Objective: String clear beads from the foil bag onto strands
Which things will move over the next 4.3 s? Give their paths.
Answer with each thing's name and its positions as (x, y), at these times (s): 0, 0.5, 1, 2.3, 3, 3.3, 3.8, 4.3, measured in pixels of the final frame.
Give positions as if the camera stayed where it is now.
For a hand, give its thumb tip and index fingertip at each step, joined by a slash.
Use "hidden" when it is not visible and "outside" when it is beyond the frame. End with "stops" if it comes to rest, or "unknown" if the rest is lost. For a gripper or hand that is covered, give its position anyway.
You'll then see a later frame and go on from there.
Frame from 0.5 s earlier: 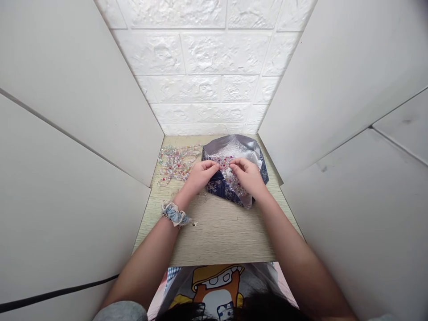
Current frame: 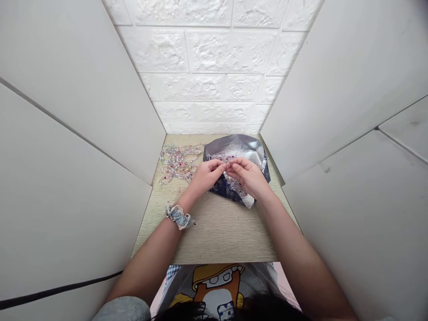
thin clear beading strand: (226, 165) (226, 166) (227, 166) (228, 167) (227, 168) (226, 167) (218, 159) (216, 158)
left hand: (227, 166)/(228, 171) (228, 166)/(228, 172) (228, 168)/(230, 172) (231, 167)/(229, 177) (217, 170)/(216, 183) (228, 170)/(230, 172) (218, 158)/(219, 163) (218, 157)/(218, 162)
right hand: (233, 164)/(232, 164) (231, 165)/(231, 164) (229, 168)/(227, 167) (235, 166)/(228, 168) (245, 162)/(239, 163) (233, 166)/(227, 170) (233, 167)/(228, 168) (224, 172)/(223, 174)

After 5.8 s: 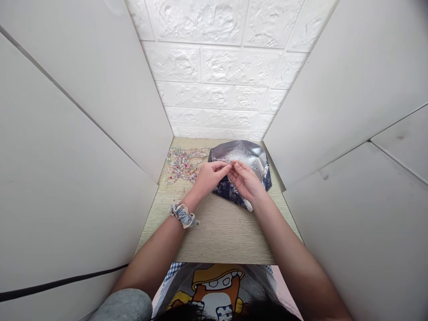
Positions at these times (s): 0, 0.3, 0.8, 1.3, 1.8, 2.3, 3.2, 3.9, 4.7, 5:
left hand: (232, 167)/(235, 167) (232, 167)/(235, 166) (232, 167)/(235, 166) (232, 167)/(235, 166) (232, 166)/(235, 166) (232, 166)/(235, 166) (232, 166)/(235, 166) (233, 166)/(235, 173) (231, 169)/(233, 174) (221, 162)/(223, 167)

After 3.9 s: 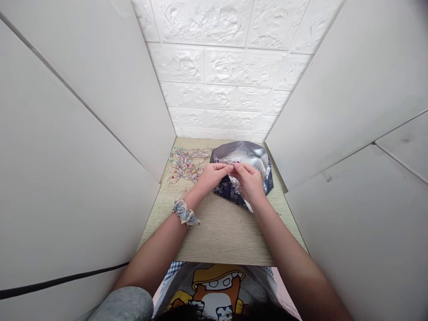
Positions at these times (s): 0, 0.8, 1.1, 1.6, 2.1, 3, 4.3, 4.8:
thin clear beading strand: (233, 166) (238, 169) (231, 163) (222, 164) (224, 163) (231, 165) (230, 167) (230, 168)
left hand: (235, 167)/(236, 173) (233, 170)/(235, 174) (223, 162)/(225, 168) (223, 163)/(223, 168) (224, 164)/(226, 168) (233, 166)/(236, 166) (231, 168)/(232, 176) (232, 168)/(233, 175)

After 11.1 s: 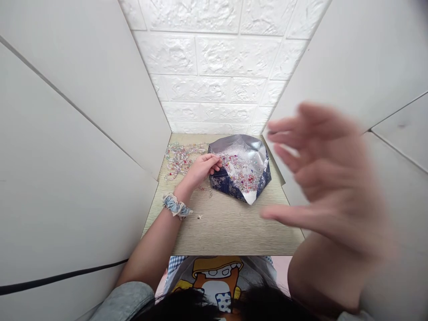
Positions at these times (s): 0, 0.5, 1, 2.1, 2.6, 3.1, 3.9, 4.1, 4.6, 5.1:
thin clear beading strand: (215, 168) (216, 164) (219, 166) (225, 163) stops
left hand: (220, 159)/(222, 164) (220, 159)/(222, 165) (220, 164)/(222, 171) (228, 163)/(227, 170) (227, 164)/(225, 173) stops

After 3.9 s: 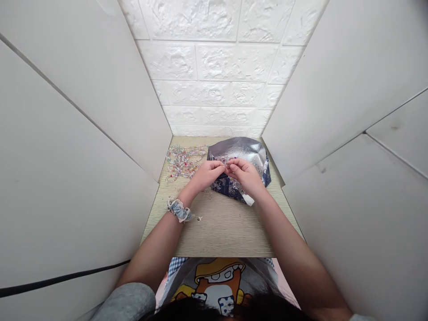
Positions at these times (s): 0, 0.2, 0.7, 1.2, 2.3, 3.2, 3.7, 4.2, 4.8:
thin clear beading strand: (225, 168) (225, 167) (225, 167) (225, 167) (227, 166) (212, 167) (218, 167) (218, 174) (214, 167)
left hand: (225, 168)/(227, 176) (225, 168)/(227, 175) (225, 167)/(226, 175) (225, 167)/(227, 174) (229, 163)/(231, 174) (200, 153)/(202, 164) (215, 162)/(216, 169) (221, 169)/(218, 177) (210, 162)/(209, 171)
right hand: (229, 165)/(228, 164) (229, 165)/(228, 165) (229, 165)/(228, 164) (228, 167)/(226, 166) (228, 168)/(226, 170) (277, 150)/(273, 151) (247, 159)/(242, 155) (221, 175)/(227, 183) (294, 148)/(278, 154)

